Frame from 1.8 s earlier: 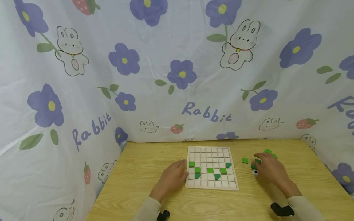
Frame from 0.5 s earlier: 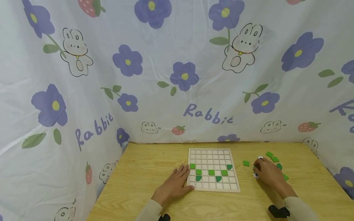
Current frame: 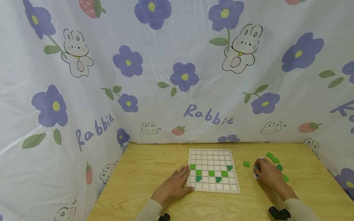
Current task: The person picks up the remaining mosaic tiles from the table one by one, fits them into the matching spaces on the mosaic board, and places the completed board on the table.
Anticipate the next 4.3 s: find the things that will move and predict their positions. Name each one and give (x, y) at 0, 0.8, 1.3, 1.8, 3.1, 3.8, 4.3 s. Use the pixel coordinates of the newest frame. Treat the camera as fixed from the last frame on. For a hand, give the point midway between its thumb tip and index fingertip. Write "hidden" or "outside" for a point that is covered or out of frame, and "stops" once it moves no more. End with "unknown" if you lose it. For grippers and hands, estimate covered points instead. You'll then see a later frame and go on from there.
dark green quarter-circle tile: (256, 169) (241, 166) (221, 168) (209, 169) (198, 170) (195, 170) (193, 172)
right hand: (248, 167) (234, 162) (216, 165) (204, 166) (193, 166) (190, 167) (189, 168)

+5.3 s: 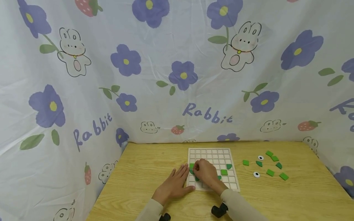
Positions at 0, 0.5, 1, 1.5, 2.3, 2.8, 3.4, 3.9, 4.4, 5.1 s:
light green square tile: (246, 163) (246, 163) (246, 163) (246, 163) (245, 162) (246, 163) (247, 163) (245, 163) (240, 160) (228, 158)
right hand: (189, 169) (197, 165) (220, 156) (242, 154) (240, 160) (240, 163) (241, 163) (240, 162) (235, 160) (223, 158)

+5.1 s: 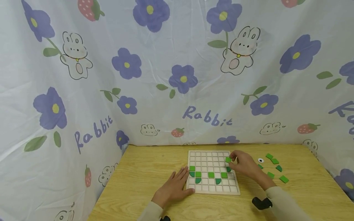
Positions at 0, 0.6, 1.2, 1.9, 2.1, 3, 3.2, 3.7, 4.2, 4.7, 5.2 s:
light green square tile: (228, 160) (216, 161) (207, 162) (201, 164) (200, 165) (198, 169) stops
right hand: (223, 160) (211, 161) (202, 162) (196, 164) (195, 165) (194, 167) (194, 167) (194, 167) (205, 165) (220, 161) (232, 160)

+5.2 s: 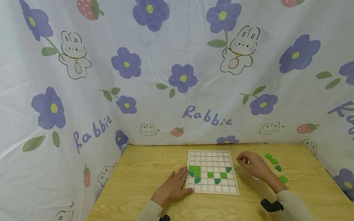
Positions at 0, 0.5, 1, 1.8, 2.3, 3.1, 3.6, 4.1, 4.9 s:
light green square tile: (270, 175) (270, 175) (270, 175) (269, 175) (269, 175) (269, 176) (266, 174) (257, 168) (242, 165)
right hand: (231, 160) (245, 160) (257, 163) (260, 173) (260, 175) (260, 174) (257, 173) (250, 170) (234, 164)

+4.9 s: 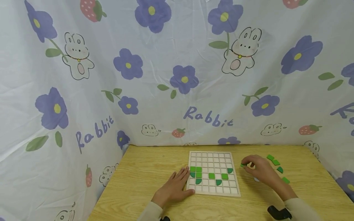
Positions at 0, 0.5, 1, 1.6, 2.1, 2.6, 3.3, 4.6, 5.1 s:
light green square tile: (243, 166) (235, 164) (228, 165) (224, 166) (223, 169) (223, 171) stops
right hand: (236, 165) (227, 164) (220, 165) (219, 166) (217, 169) (217, 170) (217, 171) (237, 166) (250, 168)

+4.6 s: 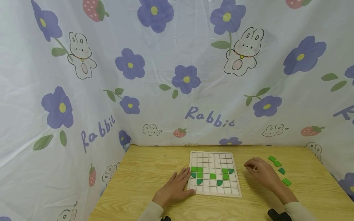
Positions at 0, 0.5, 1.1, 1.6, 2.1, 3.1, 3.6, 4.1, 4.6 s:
light green square tile: (287, 182) (287, 182) (287, 182) (287, 182) (287, 185) (286, 185) (282, 182) (273, 176) (260, 172)
right hand: (239, 167) (252, 169) (269, 173) (277, 177) (277, 183) (276, 182) (272, 179) (264, 175) (251, 171)

